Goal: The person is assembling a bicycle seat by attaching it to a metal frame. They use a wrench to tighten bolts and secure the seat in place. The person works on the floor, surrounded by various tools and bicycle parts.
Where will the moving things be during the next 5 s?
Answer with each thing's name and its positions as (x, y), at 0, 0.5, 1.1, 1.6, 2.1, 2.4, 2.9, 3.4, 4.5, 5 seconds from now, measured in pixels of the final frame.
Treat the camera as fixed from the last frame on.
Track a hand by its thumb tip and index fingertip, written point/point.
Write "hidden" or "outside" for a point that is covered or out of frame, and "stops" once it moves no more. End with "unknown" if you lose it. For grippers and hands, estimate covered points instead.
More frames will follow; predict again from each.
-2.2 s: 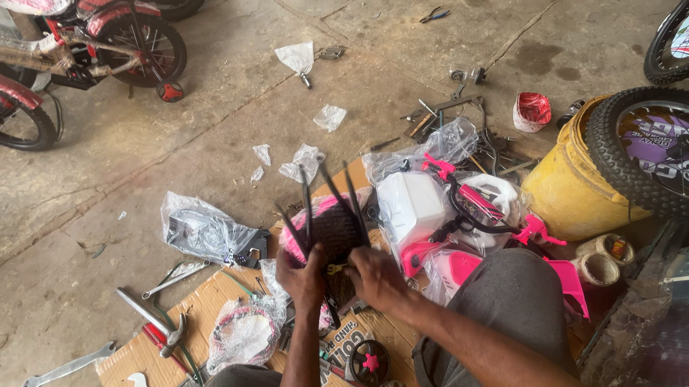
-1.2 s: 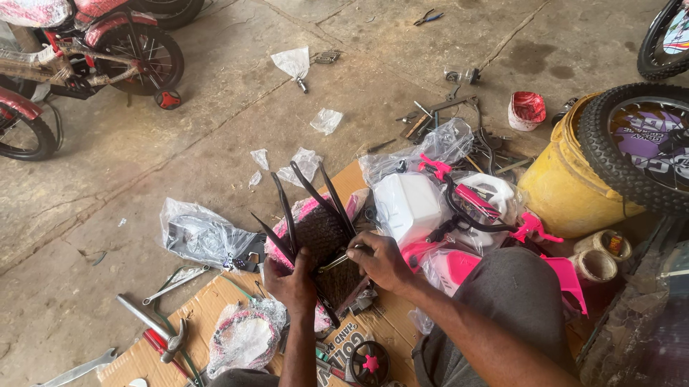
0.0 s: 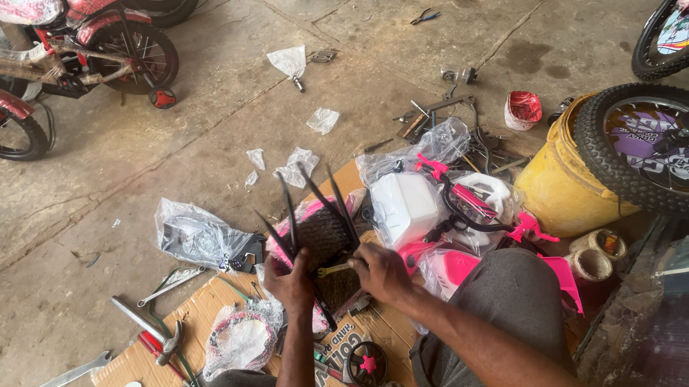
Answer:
small steel wrench: (337, 268) (326, 295) (338, 259) hidden hidden hidden (335, 269) (326, 282) (330, 272) (324, 286)
left hand: (303, 250)/(294, 255) (298, 247)/(284, 248) (303, 247)/(293, 246) (317, 252)/(297, 248) (323, 253)/(302, 247) (329, 255)/(312, 250) (315, 250)/(303, 250) (292, 251)/(278, 246) (319, 256)/(303, 252) (301, 253)/(279, 252)
right hand: (351, 262)/(361, 261) (328, 297)/(332, 314) (340, 264)/(334, 270) (334, 285)/(340, 272) (342, 277)/(347, 269) (340, 280)/(342, 267) (333, 277)/(345, 266) (328, 284)/(330, 295) (347, 264)/(346, 266) (331, 288)/(330, 297)

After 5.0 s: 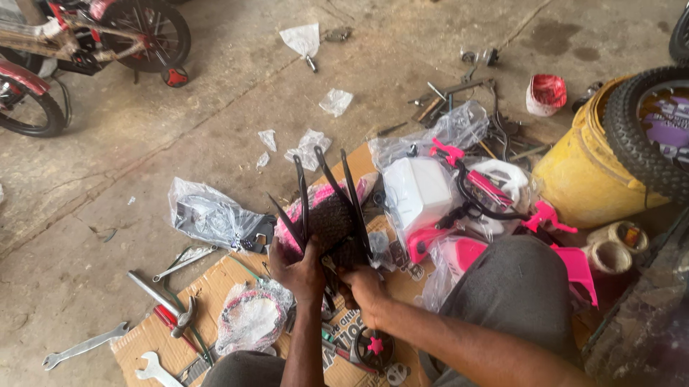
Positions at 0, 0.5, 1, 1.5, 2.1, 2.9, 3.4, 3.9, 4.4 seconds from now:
pink bubble-wrapped seat with black metal frame: (332, 229) (336, 230) (342, 232) (330, 231) (331, 229) (330, 238) (328, 224) (323, 229) (310, 230)
small steel wrench: (334, 269) (337, 256) (334, 261) (331, 266) (329, 258) (325, 268) (324, 255) (318, 263) (310, 262)
left hand: (312, 236)/(290, 234) (321, 232)/(305, 228) (334, 241)/(301, 226) (311, 236)/(272, 230) (311, 234)/(291, 224) (314, 241)/(275, 226) (309, 227)/(273, 218) (311, 231)/(270, 221) (290, 237)/(247, 226)
right hand: (341, 271)/(339, 280) (345, 255)/(351, 253) (346, 258)/(354, 253) (341, 272)/(333, 271) (337, 257)/(342, 254) (335, 265)/(332, 263) (334, 256)/(331, 255) (326, 259)/(322, 255) (319, 260)/(315, 258)

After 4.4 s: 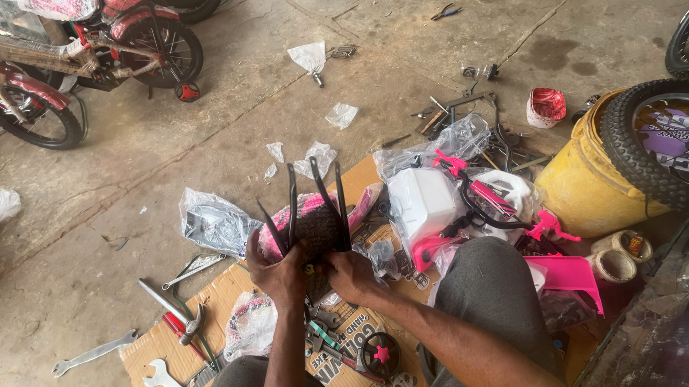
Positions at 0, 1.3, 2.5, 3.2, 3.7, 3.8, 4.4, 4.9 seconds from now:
pink bubble-wrapped seat with black metal frame: (318, 238) (342, 250) (355, 258) (369, 244) (355, 272) (354, 271) (368, 271) (376, 269)
left hand: (298, 243)/(257, 233) (307, 231)/(288, 221) (322, 224)/(301, 209) (335, 218)/(331, 232) (285, 196)/(323, 213) (283, 199)/(324, 218) (343, 185)/(353, 211) (381, 222)/(377, 208)
right hand: (326, 267)/(322, 266) (353, 253)/(353, 231) (369, 243)/(366, 236) (384, 229)/(383, 223) (362, 260)/(364, 249) (362, 258)/(364, 247) (378, 247)/(380, 243) (388, 237)/(388, 230)

